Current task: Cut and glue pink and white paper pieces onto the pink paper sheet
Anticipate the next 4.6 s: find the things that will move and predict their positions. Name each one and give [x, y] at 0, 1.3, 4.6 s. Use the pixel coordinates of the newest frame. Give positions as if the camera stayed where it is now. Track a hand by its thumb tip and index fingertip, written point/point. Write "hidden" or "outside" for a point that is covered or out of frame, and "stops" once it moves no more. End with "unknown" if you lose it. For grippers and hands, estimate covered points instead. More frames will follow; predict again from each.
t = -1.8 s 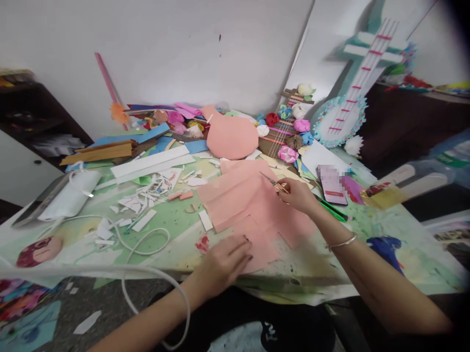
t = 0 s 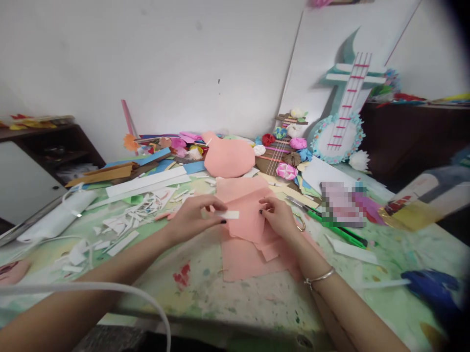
small white foam rectangle: [230, 214] [253, 236] [251, 235]
small pink paper piece: [247, 221] [256, 228] [252, 225]
left hand: [224, 218]/[224, 212] [249, 240]/[251, 241] [239, 216]/[243, 215]
right hand: [265, 212]/[259, 204] [264, 224]/[259, 221] [289, 191]/[285, 192]

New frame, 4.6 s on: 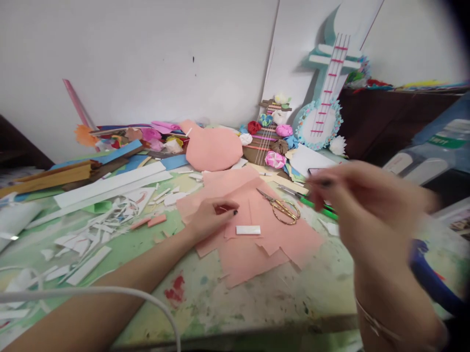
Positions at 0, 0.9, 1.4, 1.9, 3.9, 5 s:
small white foam rectangle: [248, 230] [244, 232] [245, 236] [240, 240] [240, 243] [249, 239]
blue hot glue gun: [426, 269] [426, 269] [426, 269] [426, 269] [446, 271] [323, 269]
small pink paper piece: [248, 219] [246, 218] [251, 225] [248, 234] [255, 255] [255, 255]
left hand: [234, 212]/[237, 210] [237, 234]/[234, 205] [235, 220]/[235, 210] [231, 220]/[234, 210] [234, 228]/[238, 229] [255, 235]/[261, 240]
right hand: [292, 179]/[286, 181] [251, 205]/[251, 198] [259, 220]/[258, 208] [264, 244]/[254, 209] [393, 273]/[367, 264] [307, 277]/[298, 283]

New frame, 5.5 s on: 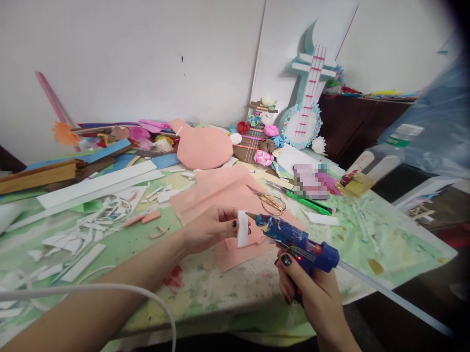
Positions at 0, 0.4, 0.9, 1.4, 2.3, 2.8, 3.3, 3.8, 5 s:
small white foam rectangle: [242, 229] [242, 231] [241, 227] [238, 218] [236, 215] [239, 224] [242, 234] [244, 238] [243, 234]
blue hot glue gun: [298, 246] [295, 246] [296, 253] [297, 256] [302, 259] [302, 255] [300, 252] [295, 255] [304, 258]
left hand: [245, 225]/[251, 224] [243, 226]/[249, 227] [239, 223]/[246, 222] [235, 215]/[243, 215] [233, 212]/[240, 211] [237, 219]/[243, 220] [241, 232]/[246, 232] [241, 235]/[246, 234] [241, 231]/[246, 231]
right hand: [282, 255]/[278, 262] [279, 256]/[277, 265] [278, 262]/[274, 267] [277, 272]/[278, 279] [283, 272]/[284, 282] [280, 269]/[278, 268] [279, 265]/[279, 272] [275, 267]/[272, 272] [280, 271]/[282, 285]

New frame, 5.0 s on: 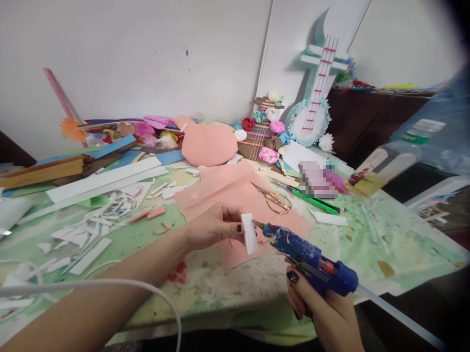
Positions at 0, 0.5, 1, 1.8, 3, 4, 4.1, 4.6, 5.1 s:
blue hot glue gun: [312, 259] [303, 252] [292, 244] [294, 248] [306, 251] [304, 246] [304, 243] [303, 246] [304, 240]
left hand: [247, 229]/[253, 229] [246, 228]/[253, 229] [244, 231]/[249, 231] [242, 227]/[248, 228] [242, 221]/[247, 225] [244, 228]/[250, 228] [244, 230]/[250, 231] [243, 224]/[250, 226] [245, 231]/[249, 232]
right hand: [287, 272]/[289, 286] [296, 267]/[292, 280] [295, 262]/[295, 280] [298, 265]/[298, 283] [307, 271]/[300, 284] [303, 265]/[303, 284] [301, 261]/[302, 279] [303, 266]/[301, 281] [304, 258]/[302, 274]

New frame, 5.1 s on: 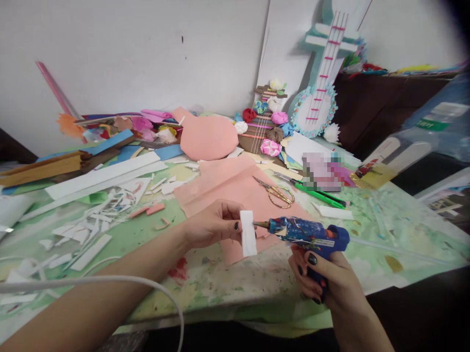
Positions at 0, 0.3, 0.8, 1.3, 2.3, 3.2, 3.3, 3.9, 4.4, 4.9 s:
small white foam rectangle: [248, 233] [248, 237] [247, 239] [247, 241] [247, 234] [246, 234] [245, 230] [246, 238] [247, 240] [247, 242]
blue hot glue gun: [309, 237] [305, 235] [301, 235] [302, 235] [300, 251] [315, 241] [312, 245] [300, 233] [299, 237] [327, 231]
right hand: [308, 256]/[307, 272] [304, 253]/[302, 267] [299, 254]/[299, 271] [300, 254]/[300, 270] [302, 274]/[306, 288] [315, 263]/[309, 275] [314, 270]/[307, 278] [300, 253]/[300, 269] [301, 256]/[301, 274] [319, 245]/[304, 250]

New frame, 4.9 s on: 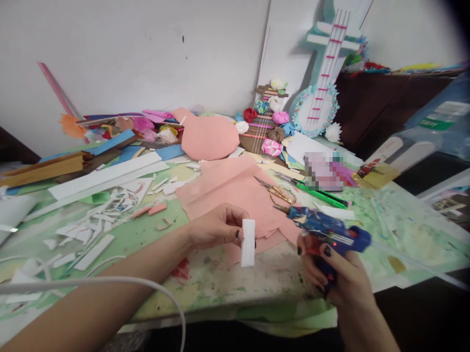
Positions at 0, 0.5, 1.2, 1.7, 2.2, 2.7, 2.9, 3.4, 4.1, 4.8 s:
small white foam rectangle: [248, 242] [241, 209] [253, 234] [256, 229] [259, 224] [261, 219] [264, 193] [241, 211] [233, 227] [231, 228]
blue hot glue gun: [328, 232] [379, 236] [361, 231] stops
left hand: [246, 238]/[248, 237] [243, 211]/[243, 209] [252, 237]/[255, 235] [258, 267]/[257, 264] [257, 283]/[258, 279] [230, 222]/[239, 224] [227, 257]/[243, 229] [222, 282]/[244, 235] [210, 292]/[240, 244] unknown
right hand: [320, 245]/[305, 251] [372, 248]/[382, 245] [286, 217]/[282, 218] [259, 260]/[255, 251] [261, 280]/[249, 273] [266, 222]/[261, 212] [267, 194]/[267, 191] [244, 220]/[249, 209] [237, 239]/[238, 226] [236, 240]/[230, 227]

